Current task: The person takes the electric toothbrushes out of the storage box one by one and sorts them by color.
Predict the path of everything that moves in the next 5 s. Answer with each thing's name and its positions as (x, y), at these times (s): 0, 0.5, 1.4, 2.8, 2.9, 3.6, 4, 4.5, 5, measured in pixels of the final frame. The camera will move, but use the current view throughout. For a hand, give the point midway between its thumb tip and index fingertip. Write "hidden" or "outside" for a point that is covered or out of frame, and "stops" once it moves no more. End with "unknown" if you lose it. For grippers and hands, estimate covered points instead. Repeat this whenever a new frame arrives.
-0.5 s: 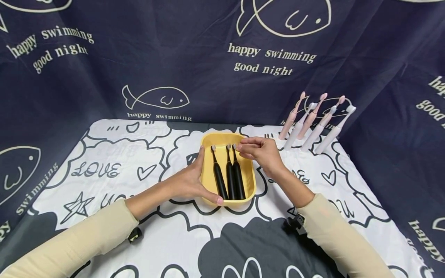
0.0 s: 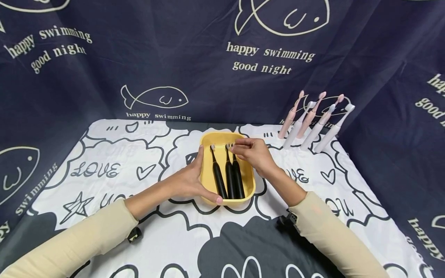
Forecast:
black electric toothbrush: (237, 174) (235, 174) (227, 174) (225, 174) (226, 173) (236, 169) stops
black electric toothbrush: (229, 174) (228, 174) (218, 174) stops
right hand: (237, 145) (226, 165) (220, 163) (224, 163) (225, 162) (238, 158) stops

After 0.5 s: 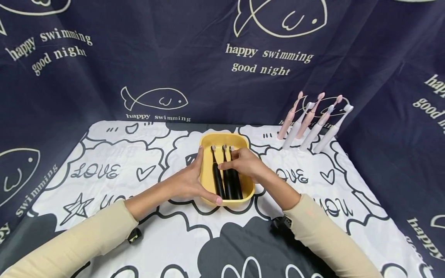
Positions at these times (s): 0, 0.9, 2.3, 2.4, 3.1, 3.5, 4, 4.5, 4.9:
black electric toothbrush: (235, 175) (226, 174) (225, 174) (225, 174) (235, 170) stops
black electric toothbrush: (227, 175) (218, 175) stops
right hand: (225, 165) (220, 164) (224, 164) (224, 162) (237, 159) stops

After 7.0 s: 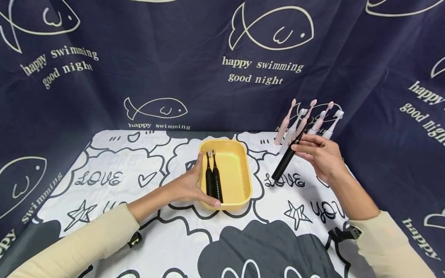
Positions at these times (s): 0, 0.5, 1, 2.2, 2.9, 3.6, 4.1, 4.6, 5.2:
black electric toothbrush: (289, 154) (306, 153) (322, 153) (331, 149) stops
right hand: (303, 141) (320, 144) (334, 146) (339, 144) (337, 142) (335, 146) (334, 147) (337, 146) (352, 150)

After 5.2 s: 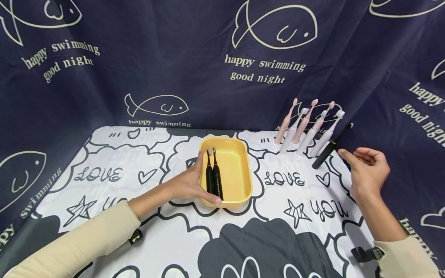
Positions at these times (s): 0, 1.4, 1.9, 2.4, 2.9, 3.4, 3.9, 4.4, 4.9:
right hand: (353, 149) (264, 151) (243, 154) (229, 156) (223, 161) (221, 167) (218, 173) (220, 171) (226, 165)

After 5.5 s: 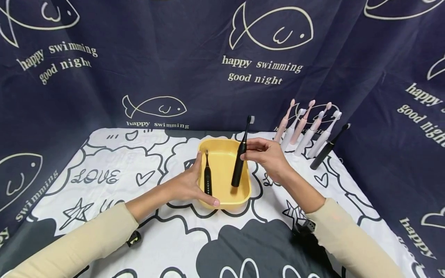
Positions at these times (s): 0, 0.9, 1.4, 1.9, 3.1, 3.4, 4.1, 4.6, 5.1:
black electric toothbrush: (241, 154) (293, 143) (308, 146) stops
black electric toothbrush: (208, 177) (208, 177) (208, 177) (208, 177) (208, 177) (208, 177) (208, 177) (208, 178) (219, 171)
right hand: (246, 151) (301, 139) (313, 144) (317, 144) (262, 148) (239, 153) (212, 170) (209, 179) (221, 166)

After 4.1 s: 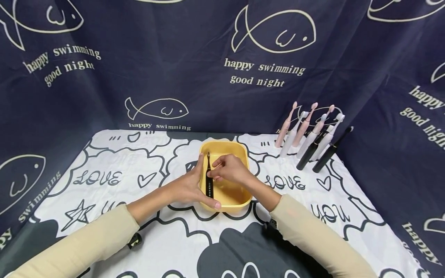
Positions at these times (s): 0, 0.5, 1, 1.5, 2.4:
black electric toothbrush: (209, 179) (209, 180) (221, 173) (238, 150) (286, 139)
right hand: (214, 172) (211, 181) (222, 168) (243, 145) (292, 138)

